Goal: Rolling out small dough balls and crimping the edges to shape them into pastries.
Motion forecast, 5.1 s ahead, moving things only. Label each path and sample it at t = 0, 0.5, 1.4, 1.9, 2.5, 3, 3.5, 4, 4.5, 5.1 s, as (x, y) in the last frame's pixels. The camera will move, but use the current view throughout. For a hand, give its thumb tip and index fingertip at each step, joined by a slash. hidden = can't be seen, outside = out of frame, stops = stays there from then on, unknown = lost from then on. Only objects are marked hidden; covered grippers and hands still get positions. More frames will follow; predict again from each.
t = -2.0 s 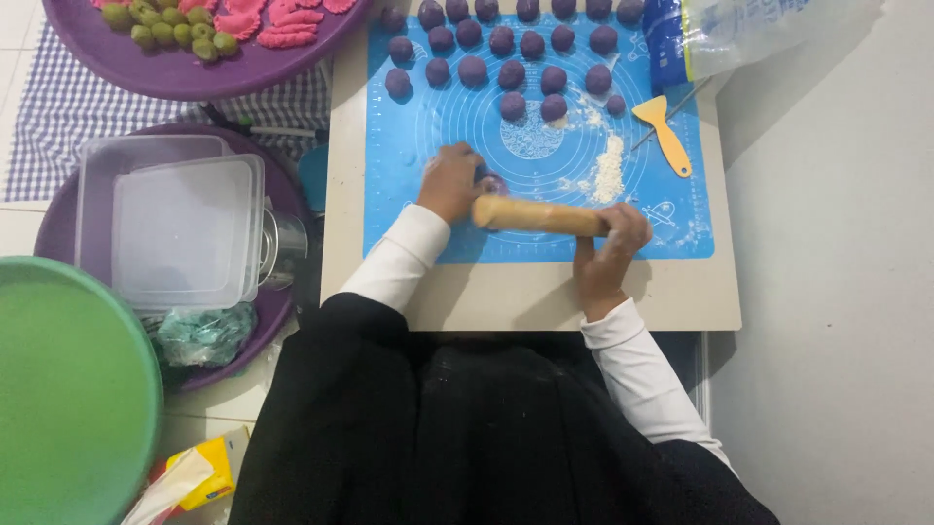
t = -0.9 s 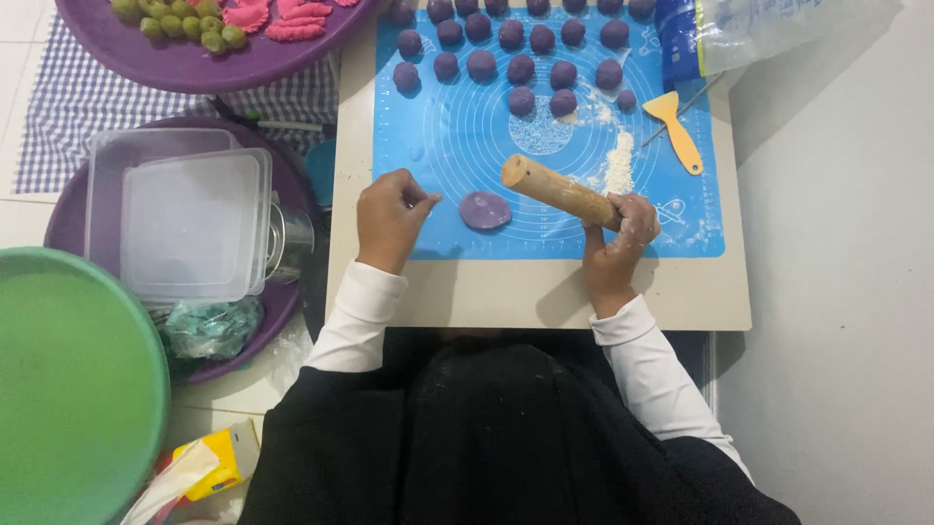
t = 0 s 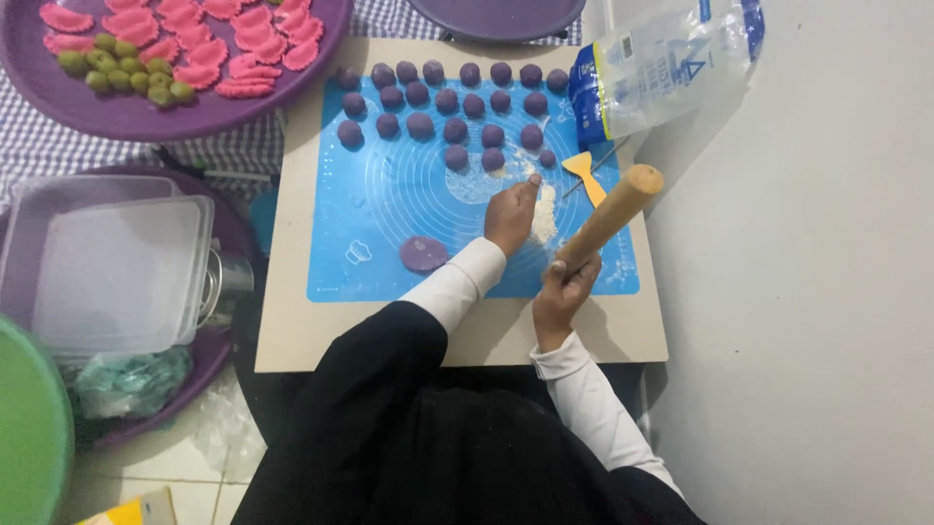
wooden rolling pin: (600, 227) (612, 229) (436, 241) (430, 258) (428, 249) (427, 216) (426, 248) (428, 254) (427, 210) (426, 217)
flattened purple dough piece: (423, 255) (423, 255) (424, 252) (421, 249) (423, 249) (423, 216) (420, 241) (424, 249) (423, 210) (424, 217)
left hand: (538, 179)/(537, 206) (579, 212)/(574, 211) (414, 210)/(392, 165) (409, 254)/(382, 215) (407, 237)/(383, 196) (403, 169)/(366, 138) (418, 255)/(376, 201) (422, 270)/(379, 212) (412, 172)/(373, 131) (410, 192)/(369, 147)
right hand: (562, 258)/(565, 249) (567, 265)/(578, 243) (456, 236)/(457, 203) (442, 252)/(459, 210) (444, 232)/(455, 202) (443, 175)/(461, 126) (446, 232)/(461, 191) (450, 243)/(464, 206) (447, 168)/(464, 122) (442, 178)/(465, 133)

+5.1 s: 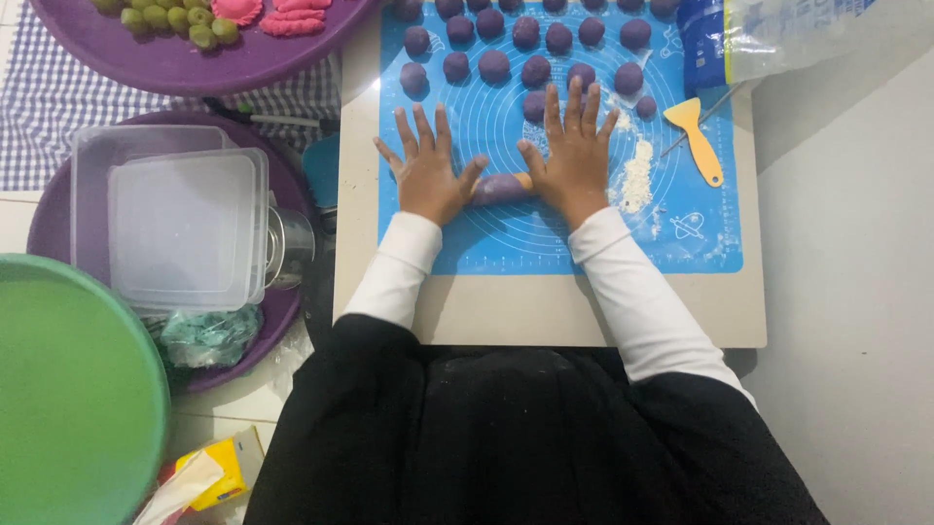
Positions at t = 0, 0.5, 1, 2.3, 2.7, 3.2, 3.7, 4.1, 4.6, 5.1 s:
wooden rolling pin: (501, 188) (515, 241) (510, 206) (516, 247) (514, 212) (510, 178) (519, 234) (486, 245) (496, 264) (487, 266)
flattened purple dough piece: (498, 188) (508, 241) (504, 203) (508, 249) (508, 208) (502, 179) (510, 233) (496, 259) (507, 281) (491, 266)
left hand: (487, 163)/(439, 106) (513, 293)/(466, 219) (504, 223)/(459, 157) (514, 300)/(462, 226) (506, 231)/(454, 166) (501, 156)/(452, 104) (497, 259)/(463, 207) (491, 281)/(452, 234) (479, 276)/(485, 242) (460, 228)/(501, 233)
right hand: (519, 141)/(551, 86) (545, 248)/(560, 198) (536, 189)/(549, 146) (539, 273)/(561, 219) (546, 204)/(558, 161) (537, 134)/(564, 84) (543, 245)/(559, 210) (516, 307)/(524, 286) (512, 335)/(522, 311) (525, 310)/(520, 302)

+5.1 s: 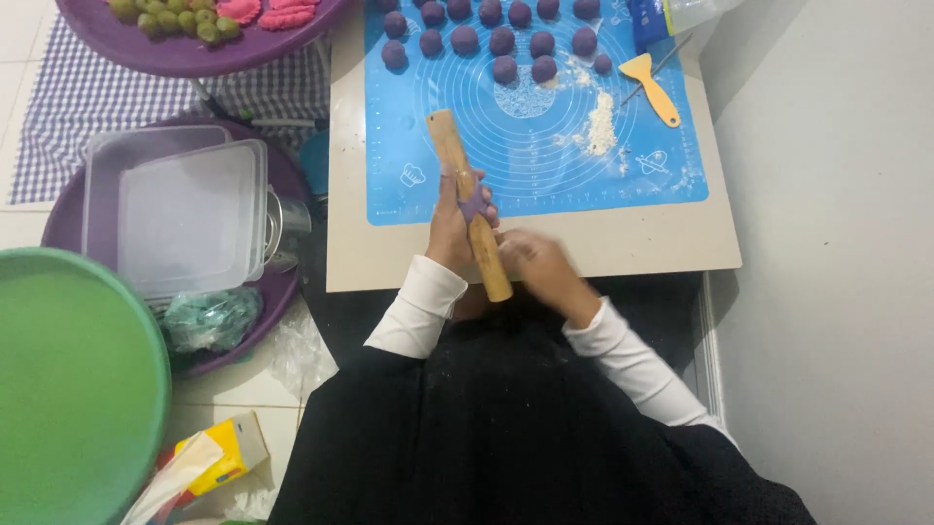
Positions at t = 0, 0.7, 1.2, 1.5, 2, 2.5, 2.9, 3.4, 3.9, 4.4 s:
wooden rolling pin: (470, 206) (470, 176) (468, 180) (471, 183) (462, 180) (469, 183) (471, 176) (477, 180) (465, 168) (495, 161)
flattened purple dough piece: (473, 206) (469, 177) (467, 180) (468, 186) (461, 182) (467, 185) (473, 178) (477, 181) (466, 170) (489, 157)
yellow plastic dough scraper: (651, 88) (642, 99) (647, 132) (496, 158) (491, 184) (490, 184) (502, 159) (521, 154) (507, 212) (539, 212)
left hand: (442, 169)/(480, 175) (436, 134)/(477, 140) (431, 134)/(480, 149) (441, 136)/(484, 152) (427, 133)/(473, 152) (450, 137)/(482, 150) (458, 133)/(485, 146) (459, 136)/(491, 141) (424, 136)/(468, 122) (470, 149)/(479, 155)
right hand: (506, 236)/(502, 236) (654, 124)/(673, 109) (673, 109)/(670, 105) (505, 139)/(510, 131) (490, 176)/(491, 170) (485, 178)/(489, 171) (494, 156)/(498, 148) (529, 138)/(531, 131) (476, 235)/(498, 197) (509, 221)/(507, 194)

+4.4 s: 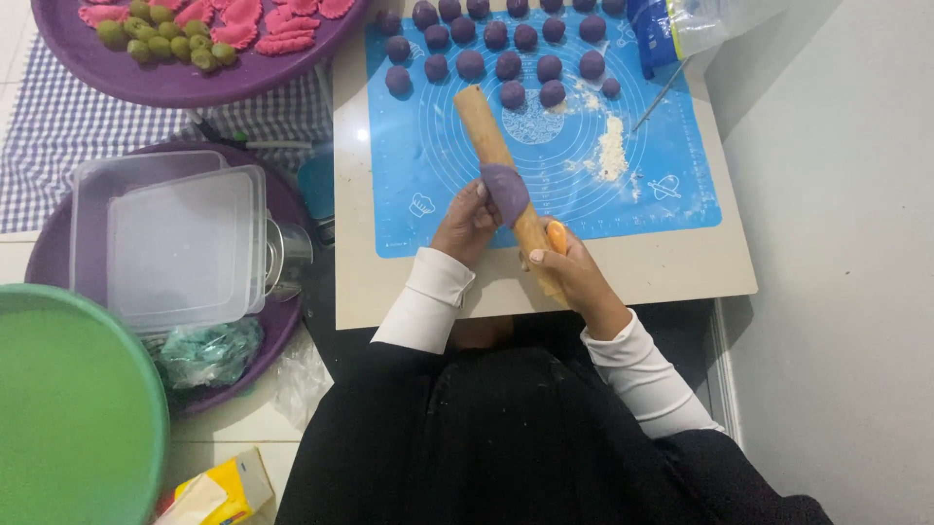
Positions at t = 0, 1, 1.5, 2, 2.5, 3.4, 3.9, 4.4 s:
wooden rolling pin: (511, 197) (536, 190) (564, 176) (712, 188) (682, 181) stops
yellow plastic dough scraper: (558, 248) (564, 264) (598, 237) (735, 227) (724, 194) (690, 150) stops
left hand: (484, 183)/(493, 189) (502, 188)/(497, 190) (487, 180)/(484, 185) (522, 202)/(518, 203) (515, 202)/(506, 164) (486, 183)/(484, 160) (490, 187)/(485, 160) (493, 172)/(495, 152)
right hand: (527, 257)/(522, 228) (547, 240)/(544, 236) (581, 241)/(602, 209) (700, 229)/(726, 212) (693, 199)/(721, 184) (575, 167)/(591, 146) (495, 234)/(501, 178) (506, 188)/(509, 172)

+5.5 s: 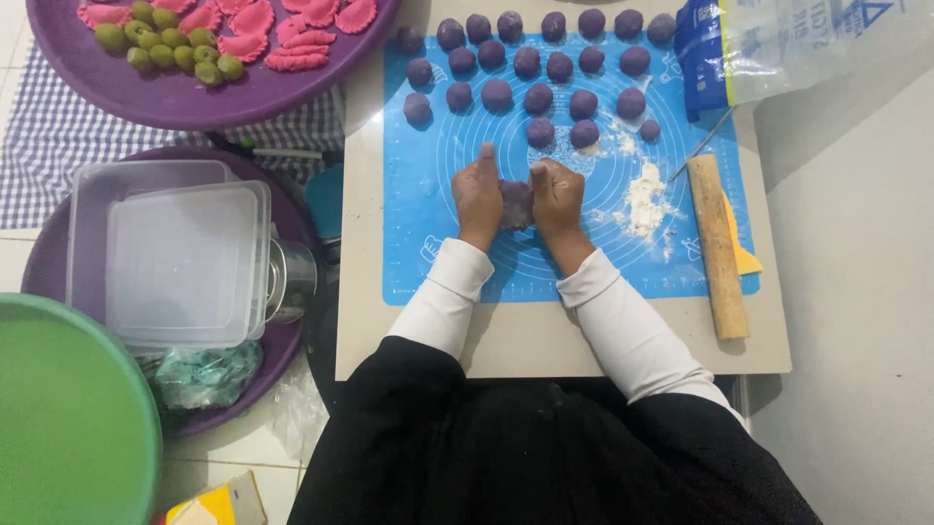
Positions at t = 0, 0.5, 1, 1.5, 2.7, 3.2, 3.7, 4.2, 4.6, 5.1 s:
wooden rolling pin: (718, 245) (718, 245) (718, 245) (718, 245) (723, 255) (688, 227) (518, 268) (507, 298) (513, 281) (516, 239)
flattened purple dough piece: (515, 204) (522, 189) (521, 187) (517, 185) (498, 264) (511, 288) (508, 272) (512, 282) (513, 274) (514, 240)
left hand: (484, 149)/(494, 194) (513, 162)/(514, 174) (514, 171)/(505, 148) (514, 175)/(506, 164) (550, 264)/(518, 208) (481, 250)/(443, 198) (468, 233)/(457, 198) (479, 316)/(445, 268) (498, 289)/(447, 239) (498, 203)/(451, 156)
right hand: (540, 160)/(531, 194) (539, 155)/(530, 164) (543, 153)/(534, 168) (542, 160)/(529, 186) (662, 238)/(694, 228) (678, 285)/(702, 261) (542, 274)/(552, 228) (530, 324)/(557, 265) (536, 284)/(556, 238) (532, 191)/(560, 136)

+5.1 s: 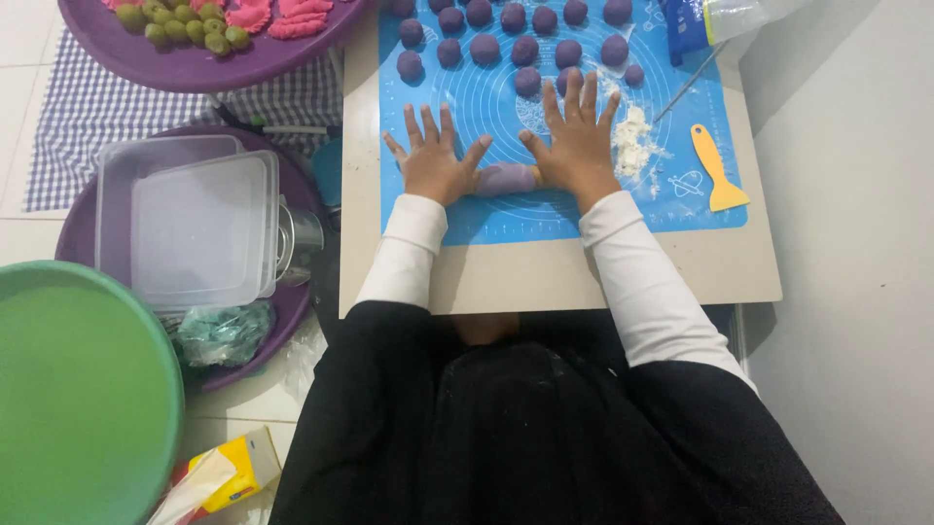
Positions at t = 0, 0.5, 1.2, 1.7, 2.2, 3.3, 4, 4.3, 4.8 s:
wooden rolling pin: (508, 179) (510, 183) (517, 225) (507, 176) (515, 190) (514, 174) (747, 161) (740, 177) (750, 172)
flattened purple dough piece: (505, 179) (507, 183) (514, 226) (504, 178) (512, 197) (506, 201) (531, 197) (523, 191) (520, 189)
left hand: (488, 140)/(444, 103) (488, 163)/(443, 114) (511, 271)/(464, 206) (490, 161)/(449, 116) (512, 211)/(488, 156) (518, 237)/(530, 218) (519, 160)/(519, 134) (521, 202)/(521, 165) (509, 172)/(507, 142)
right hand: (521, 131)/(546, 78) (522, 146)/(548, 88) (546, 226)/(562, 174) (530, 129)/(542, 93) (532, 152)/(545, 108) (548, 174)/(546, 172) (725, 219)/(752, 203) (730, 222)/(758, 199) (738, 212)/(761, 189)

